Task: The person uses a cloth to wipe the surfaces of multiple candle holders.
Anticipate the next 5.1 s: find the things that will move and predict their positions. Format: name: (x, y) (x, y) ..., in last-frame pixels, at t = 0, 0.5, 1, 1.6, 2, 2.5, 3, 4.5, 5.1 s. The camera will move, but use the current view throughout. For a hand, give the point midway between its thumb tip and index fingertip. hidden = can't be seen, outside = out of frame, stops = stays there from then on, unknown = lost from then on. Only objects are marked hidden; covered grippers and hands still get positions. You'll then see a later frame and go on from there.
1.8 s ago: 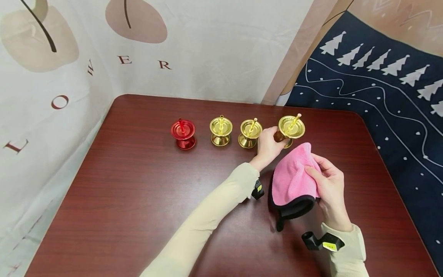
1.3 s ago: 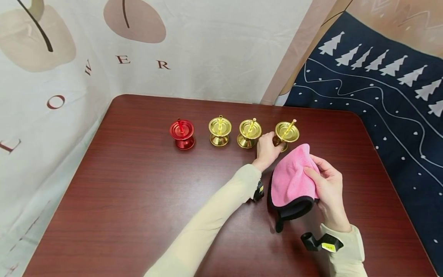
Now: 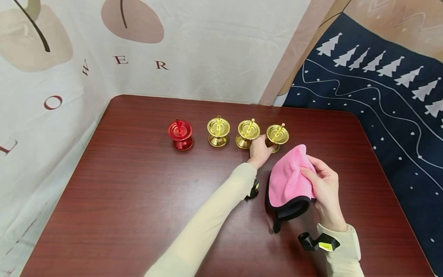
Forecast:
gold candle holder: (247, 133) (247, 133) (247, 133) (247, 134) (248, 134) (249, 135) (252, 140) (245, 146) (248, 141)
pink cloth with black trim: (291, 185) (290, 180) (289, 180) (289, 180) (288, 179) (288, 180) (288, 179) (269, 161) (265, 153)
left hand: (267, 143) (255, 149) (241, 143) (240, 139) (240, 139) (242, 140) (244, 146) (234, 151) (237, 147)
right hand: (296, 162) (296, 158) (295, 157) (294, 157) (294, 157) (294, 157) (294, 156) (275, 137) (263, 140)

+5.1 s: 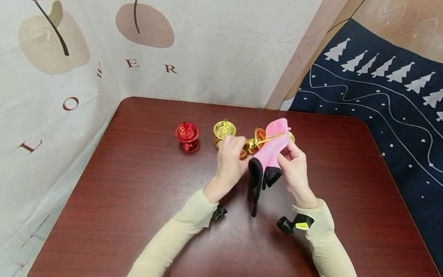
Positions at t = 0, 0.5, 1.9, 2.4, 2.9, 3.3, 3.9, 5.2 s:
gold candle holder: (253, 144) (262, 134) (254, 140) (246, 135) (251, 135) (248, 133) (249, 135) (246, 143)
left hand: (243, 149) (243, 148) (240, 145) (238, 140) (241, 140) (238, 137) (239, 140) (239, 147)
right hand: (268, 143) (273, 139) (276, 140) (283, 143) (273, 141) stops

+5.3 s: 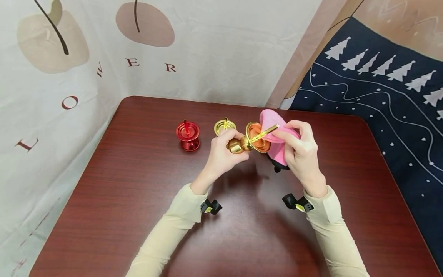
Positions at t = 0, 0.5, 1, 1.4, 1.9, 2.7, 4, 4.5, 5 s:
gold candle holder: (248, 142) (246, 140) (246, 137) (249, 138) (248, 136) (250, 142) (247, 136) (257, 137) (264, 135)
pink cloth with black trim: (277, 140) (273, 147) (271, 154) (269, 166) (263, 162) (269, 153) (269, 168) stops
left hand: (240, 147) (239, 144) (238, 142) (238, 141) (236, 139) (240, 147) (238, 142) (249, 147) (251, 148)
right hand: (274, 135) (274, 138) (271, 142) (265, 143) (265, 140) (274, 138) (272, 143) (268, 141) (270, 138)

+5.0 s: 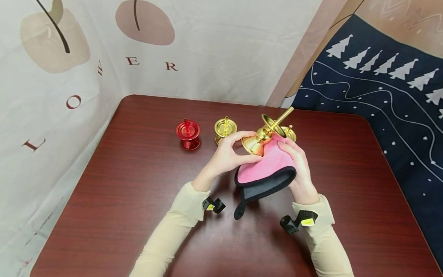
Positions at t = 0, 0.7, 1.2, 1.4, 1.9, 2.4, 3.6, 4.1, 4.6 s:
gold candle holder: (264, 135) (266, 129) (257, 122) (259, 124) (259, 123) (257, 125) (260, 129) (255, 126) (257, 131)
pink cloth with black trim: (267, 169) (265, 165) (263, 165) (265, 156) (259, 163) (259, 162) (258, 171) (263, 166) (262, 161)
left hand: (252, 148) (247, 140) (240, 135) (241, 136) (241, 136) (240, 138) (242, 139) (238, 137) (238, 140)
right hand: (271, 137) (270, 136) (265, 142) (265, 140) (264, 141) (261, 140) (259, 146) (262, 145) (259, 138)

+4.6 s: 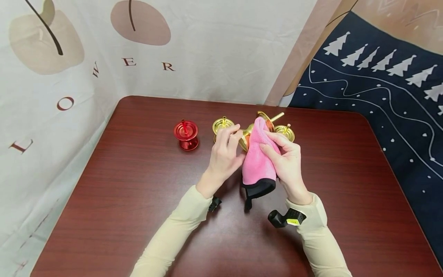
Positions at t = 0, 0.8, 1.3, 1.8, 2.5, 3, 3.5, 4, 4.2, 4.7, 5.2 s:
gold candle holder: (254, 130) (252, 129) (259, 136) (259, 138) (255, 144) (255, 144) (253, 135) (255, 131) stops
pink cloth with black trim: (260, 160) (256, 165) (257, 168) (259, 171) (259, 175) (261, 174) (270, 169) (278, 169) (280, 170) (285, 171) (287, 171)
left hand: (235, 140) (237, 141) (242, 143) (245, 147) (245, 152) (246, 151) (246, 142) (248, 138) (250, 136) stops
right hand: (256, 138) (258, 143) (260, 139) (261, 141) (257, 145) (261, 145) (274, 146) (286, 149) (289, 149) (296, 152) (298, 153)

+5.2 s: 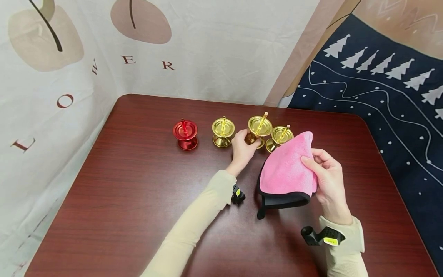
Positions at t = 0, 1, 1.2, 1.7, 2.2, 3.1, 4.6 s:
left hand: (251, 137) (248, 141) (248, 142) (246, 142) (227, 145) (215, 137) (216, 141)
right hand: (298, 154) (297, 156) (297, 156) (293, 154) (292, 154) (291, 154) (288, 153)

